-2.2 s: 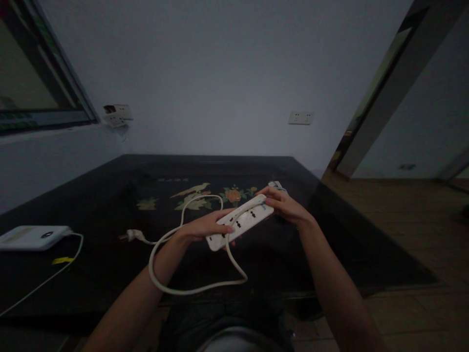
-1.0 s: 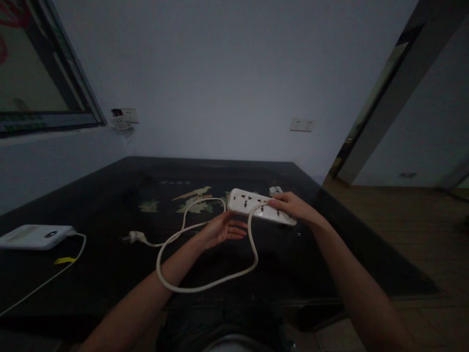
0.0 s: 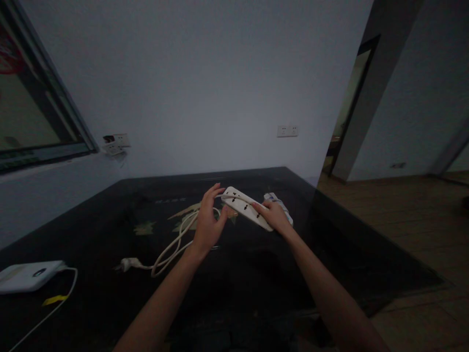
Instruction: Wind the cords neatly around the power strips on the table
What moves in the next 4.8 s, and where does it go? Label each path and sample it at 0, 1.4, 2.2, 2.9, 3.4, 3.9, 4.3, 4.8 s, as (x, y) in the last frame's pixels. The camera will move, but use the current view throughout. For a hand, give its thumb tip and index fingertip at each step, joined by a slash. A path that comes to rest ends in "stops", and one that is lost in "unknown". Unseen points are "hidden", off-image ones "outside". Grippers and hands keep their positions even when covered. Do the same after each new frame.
long white power strip with cord: (249, 208) (250, 212) (253, 220) (283, 206) (284, 211) (279, 209) (267, 237) (259, 229)
left hand: (225, 206)/(225, 190) (222, 202)/(221, 199) (228, 210)/(228, 214) (239, 205)/(246, 206) unknown
right hand: (253, 203)/(259, 215) (266, 205)/(259, 207) (277, 219)/(271, 209) (308, 207)/(305, 198) (318, 212)/(317, 210) (305, 212)/(300, 197) (268, 239)/(261, 223) (259, 237)/(256, 229)

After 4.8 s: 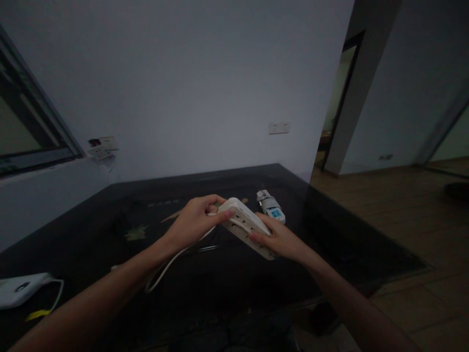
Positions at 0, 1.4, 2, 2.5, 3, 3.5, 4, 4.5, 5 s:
long white power strip with cord: (248, 228) (252, 234) (250, 218) (244, 209) (236, 210) (235, 210) (259, 192) (280, 203) (248, 243)
left hand: (235, 211)/(232, 209) (233, 216)/(231, 201) (242, 223)/(237, 204) (234, 214)/(227, 198) (225, 215)/(219, 197) (224, 216)/(218, 198) (208, 215)/(211, 210) (204, 222)/(209, 216) (213, 183)/(211, 187)
right hand: (248, 236)/(245, 227) (249, 241)/(244, 232) (249, 229)/(254, 224) (244, 219)/(256, 213) (239, 224)/(251, 213) (239, 222)/(253, 215) (261, 199)/(274, 198) (276, 205)/(288, 205) (254, 251)/(265, 234)

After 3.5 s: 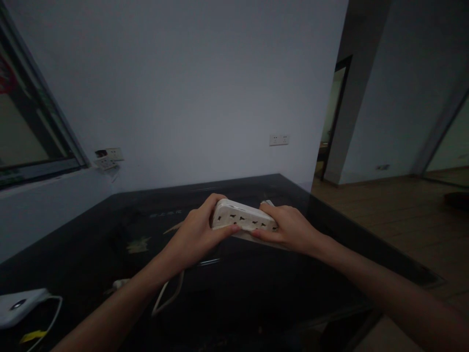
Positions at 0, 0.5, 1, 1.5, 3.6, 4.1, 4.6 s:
long white power strip with cord: (247, 220) (268, 202) (287, 213) (261, 253) (246, 240) (243, 242) (239, 243)
left hand: (237, 226)/(230, 208) (222, 225)/(222, 220) (218, 232)/(221, 226) (229, 193)/(225, 197) (250, 245)/(254, 247) unknown
right hand: (251, 231)/(263, 225) (271, 208)/(282, 208) (284, 215)/(296, 214) (265, 262)/(275, 244) (250, 251)/(266, 239) (246, 256)/(260, 243) (243, 254)/(251, 242)

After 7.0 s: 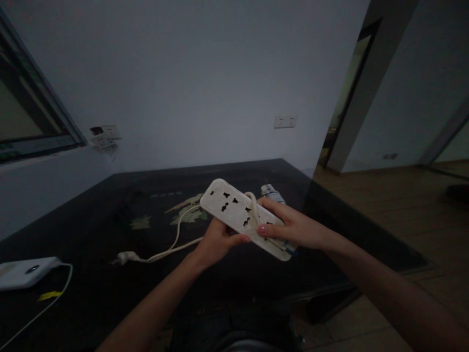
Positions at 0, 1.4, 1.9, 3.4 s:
long white power strip with cord: (247, 218) (252, 229) (254, 219) (238, 246)
left hand: (252, 237)/(245, 215) (258, 262)/(256, 203) (249, 247)/(251, 224) (237, 241)/(231, 237)
right hand: (256, 231)/(251, 217) (254, 248)/(245, 227) (257, 238)/(251, 219) (246, 258)/(241, 235)

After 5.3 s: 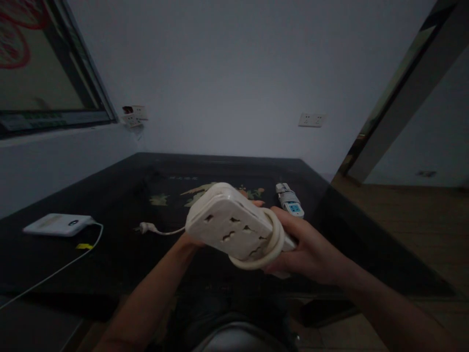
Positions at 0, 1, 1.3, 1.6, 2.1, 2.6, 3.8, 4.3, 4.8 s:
long white power strip with cord: (246, 233) (240, 209) (238, 210) (238, 211) (242, 209) (271, 205) (265, 238) (240, 246) (233, 241)
left hand: (241, 240)/(254, 207) (242, 228)/(242, 212) (240, 226)/(240, 212) (240, 223)/(235, 211) (244, 218)/(236, 202) (239, 220)/(236, 228) (260, 238)/(244, 231) (249, 232)/(241, 232) (242, 225)/(235, 225)
right hand: (256, 270)/(249, 230) (241, 236)/(240, 210) (237, 235)/(241, 212) (237, 237)/(240, 213) (239, 229)/(243, 203) (272, 220)/(267, 203) (257, 245)/(257, 240) (245, 262)/(248, 240) (238, 261)/(242, 237)

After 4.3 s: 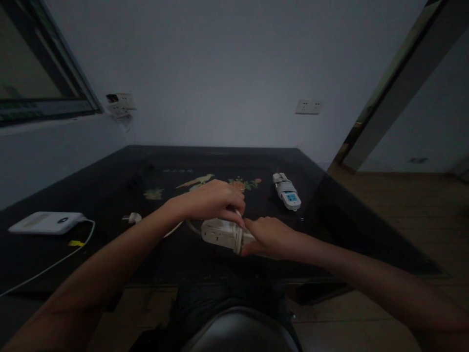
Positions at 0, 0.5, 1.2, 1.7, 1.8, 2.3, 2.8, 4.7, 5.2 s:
long white power strip with cord: (237, 237) (229, 233) (230, 231) (248, 202) (249, 199) (243, 184) (242, 179) (297, 192) (262, 218)
left hand: (245, 223)/(237, 223) (238, 216)/(231, 216) (238, 205)/(239, 209) unknown
right hand: (242, 252)/(245, 231) (235, 252)/(238, 227) (237, 256)/(237, 225) (255, 230)/(261, 201) (257, 229)/(267, 201) (256, 220)/(262, 188) (267, 211)/(258, 185) (313, 200)/(304, 199) (272, 222)/(270, 220)

